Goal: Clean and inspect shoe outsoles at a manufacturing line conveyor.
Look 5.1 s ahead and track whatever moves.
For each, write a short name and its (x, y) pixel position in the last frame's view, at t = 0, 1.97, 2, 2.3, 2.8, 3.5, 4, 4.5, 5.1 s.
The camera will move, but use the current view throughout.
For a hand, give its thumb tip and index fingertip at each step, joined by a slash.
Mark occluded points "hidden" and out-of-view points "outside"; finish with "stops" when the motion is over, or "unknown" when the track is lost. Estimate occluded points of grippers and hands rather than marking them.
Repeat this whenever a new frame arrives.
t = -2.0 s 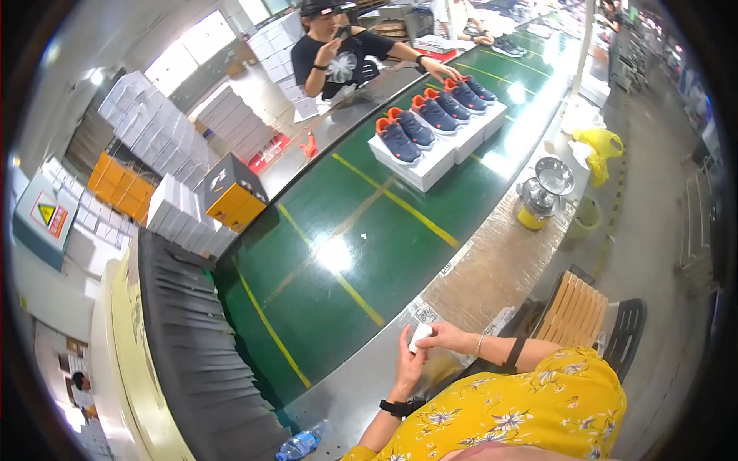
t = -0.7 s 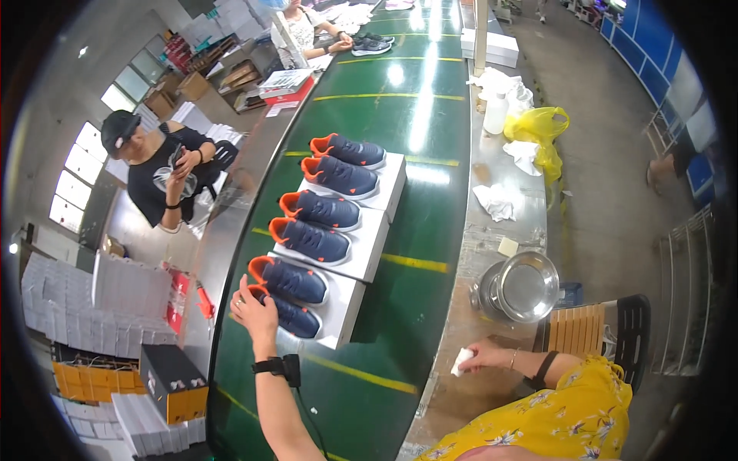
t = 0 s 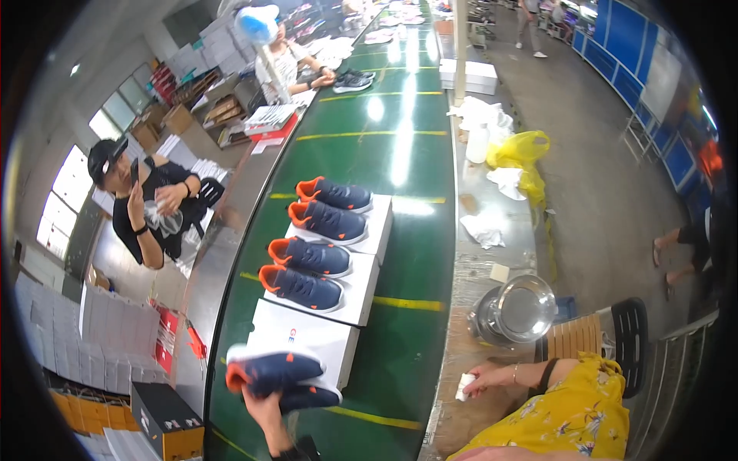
white cleaning cloth wad: (466, 386) (523, 279) (523, 277) (519, 263) (515, 253) (487, 437) outside outside outside
pair of navy and orange sneakers: (283, 378) outside outside outside outside outside outside outside outside
left hand: (278, 387)/(255, 373) outside outside outside outside outside unknown
right hand: (464, 391)/(464, 390) (518, 292)/(524, 272) (517, 291)/(525, 271) (511, 278)/(517, 259) (506, 270)/(513, 250) (486, 448)/(482, 439) outside outside outside

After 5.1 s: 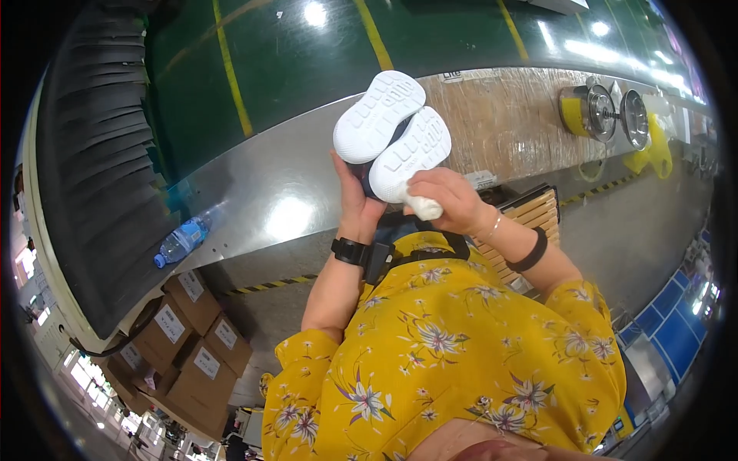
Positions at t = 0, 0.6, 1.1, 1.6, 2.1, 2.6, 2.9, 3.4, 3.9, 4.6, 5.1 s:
white cleaning cloth wad: (423, 206) (400, 208) (385, 218) (408, 210) (426, 184) (454, 126) (401, 148) (418, 135) (432, 113) (375, 107) (362, 150)
pair of navy and orange sneakers: (393, 136) (392, 134) (390, 133) (393, 135) (394, 136) (390, 163) (382, 168) (381, 169) (384, 169) (382, 171) (379, 165)
left hand: (329, 149)/(368, 130) (330, 146)/(368, 129) (326, 145)/(365, 128) (331, 146)/(369, 130) (330, 148)/(366, 130) (322, 168)/(357, 153) (323, 171)/(357, 160) (324, 167)/(358, 157) (318, 164)/(357, 156) (323, 159)/(360, 153) (345, 154)/(366, 157)
right hand: (416, 208)/(410, 193) (403, 205)/(390, 191) (396, 209)/(378, 195) (406, 208)/(392, 192) (415, 186)/(414, 169) (439, 133)/(450, 116) (394, 153)/(396, 136) (405, 142)/(412, 126) (414, 123)/(425, 109) (361, 119)/(373, 100) (348, 152)/(360, 122)

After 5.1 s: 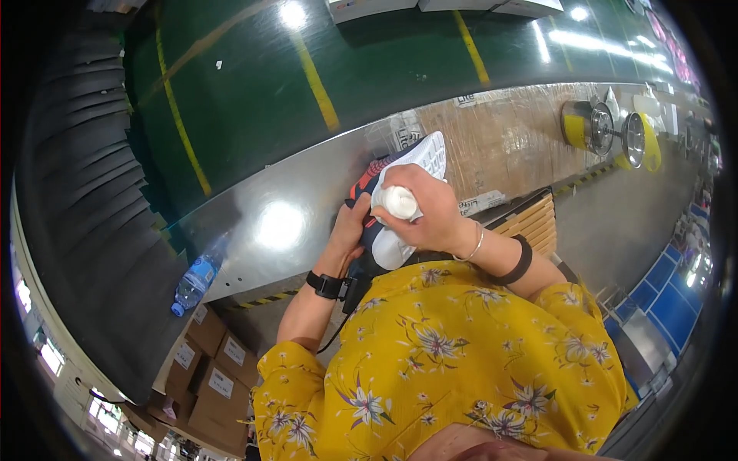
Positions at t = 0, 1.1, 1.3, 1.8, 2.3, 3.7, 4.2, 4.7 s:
white cleaning cloth wad: (398, 203) (429, 166) (433, 161) (434, 153) (432, 156) (641, 149) (631, 138) (618, 141)
pair of navy and orange sneakers: (399, 198) (400, 204) (402, 204) (401, 202) (400, 203) (357, 152) (290, 3) (241, 3)
left hand: (366, 192)/(382, 189) (379, 183)/(389, 183) (383, 186)/(391, 187) (382, 182)/(391, 186) (380, 184)/(389, 185) (335, 139)/(343, 127) outside outside
right hand: (383, 204)/(394, 173) (411, 167)/(428, 141) (408, 172)/(423, 144) (411, 162)/(425, 137) (413, 165)/(425, 140) (638, 139)/(645, 141) (626, 132)/(635, 131) (615, 135)/(623, 136)

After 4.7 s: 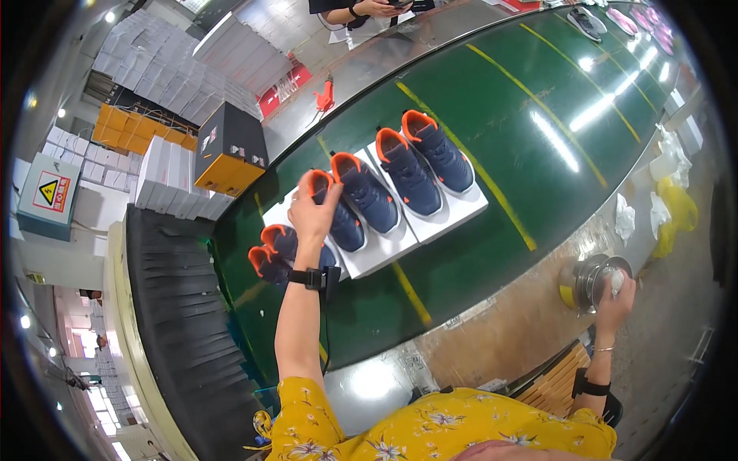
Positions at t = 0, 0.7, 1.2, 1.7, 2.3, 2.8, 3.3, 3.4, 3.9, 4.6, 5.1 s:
white cleaning cloth wad: (616, 281) (614, 276) (615, 266) (624, 257) (587, 294) (396, 409) (402, 413) (408, 372) (407, 342) (438, 337) (422, 400)
pair of navy and orange sneakers: (352, 202) (350, 243) (381, 360) (388, 371) (391, 363) (408, 376) (412, 383) (411, 384) (412, 384) (415, 382) (402, 371)
left hand: (338, 187)/(313, 174) (338, 236)/(327, 233) (359, 372)/(365, 370) (395, 400)/(371, 385) (379, 386)/(375, 365) (380, 393)/(390, 380) (385, 394)/(391, 379) (387, 395)/(393, 380) (388, 395)/(389, 379) (385, 396)/(392, 384) (371, 387)/(384, 378)
right hand: (611, 277)/(621, 271) (607, 275)/(619, 266) (609, 267)/(621, 259) (617, 260)/(630, 250) (573, 298)/(584, 284) (396, 419)/(389, 409) (403, 414)/(392, 405) (406, 384)/(400, 375) (403, 357)/(400, 347) (426, 345)/(435, 335) (414, 409)/(414, 394)

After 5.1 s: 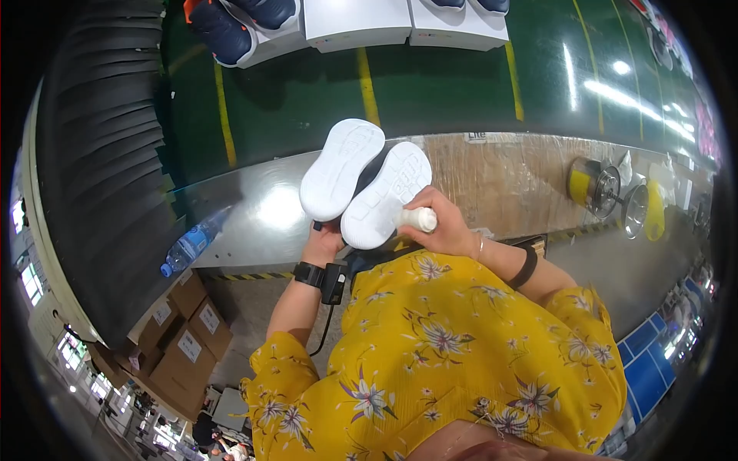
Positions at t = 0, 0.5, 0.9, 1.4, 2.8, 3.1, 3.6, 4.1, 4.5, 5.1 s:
white cleaning cloth wad: (420, 219) (417, 238) (430, 153) (399, 159) (372, 106) (344, 151) (352, 210) (491, 137) (479, 138) (473, 134)
pair of navy and orange sneakers: (366, 183) (373, 173) (376, 205) (378, 211) (383, 213) (381, 213) (389, 194) (307, 115) (273, 40) (233, 13)
pair of navy and orange sneakers: (473, 5) (473, 5) (473, 5) (473, 5) (473, 5) (473, 5) (473, 5) (473, 5) (473, 5) outside
left hand: (324, 193)/(343, 185) (356, 202)/(361, 188) (340, 201)/(358, 190) (340, 203)/(356, 189) (349, 188)/(368, 170) (349, 187)/(364, 175) (350, 190)/(364, 182) (276, 124)/(315, 101) (257, 6)/(271, 4) outside
right hand: (402, 231)/(412, 207) (399, 249)/(403, 222) (413, 167)/(425, 151) (383, 180)/(387, 160) (365, 119)/(378, 110) (337, 176)/(342, 153) (351, 233)/(341, 203) (480, 133)/(484, 129) (470, 135)/(472, 135) (464, 130)/(468, 133)

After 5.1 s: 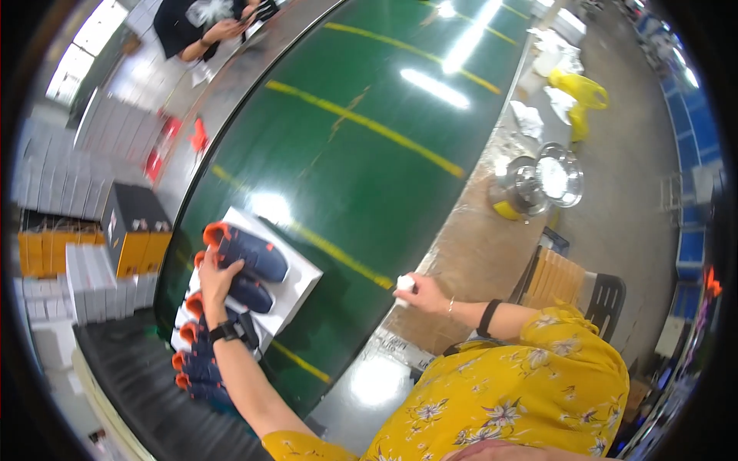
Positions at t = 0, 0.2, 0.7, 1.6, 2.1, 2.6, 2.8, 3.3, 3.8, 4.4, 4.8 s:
white cleaning cloth wad: (405, 286) (402, 287) (396, 286) (564, 188) (543, 176) (552, 170) (524, 220) (401, 371) (408, 329) (407, 334) (408, 336)
pair of navy and orange sneakers: (243, 267) (250, 273) (305, 341) (358, 367) (360, 364) (379, 357) (387, 354) (394, 352) (394, 352) (413, 362) (412, 362)
left hand: (239, 263)/(221, 250) (242, 270)/(230, 256) (293, 362)/(298, 349) (386, 393)/(364, 388) (393, 389)/(374, 384) (344, 402)/(353, 367) (354, 391)/(364, 362) (365, 389)/(380, 360) (364, 389)/(376, 359) (372, 391)/(390, 367) (372, 389)/(390, 365)
right hand: (395, 294)/(402, 287) (393, 293)/(400, 287) (388, 292)/(396, 286) (554, 191)/(568, 178) (537, 185)/(548, 172) (547, 175)/(555, 161) (513, 225)/(521, 209) (404, 383)/(393, 369) (407, 341)/(401, 328) stops

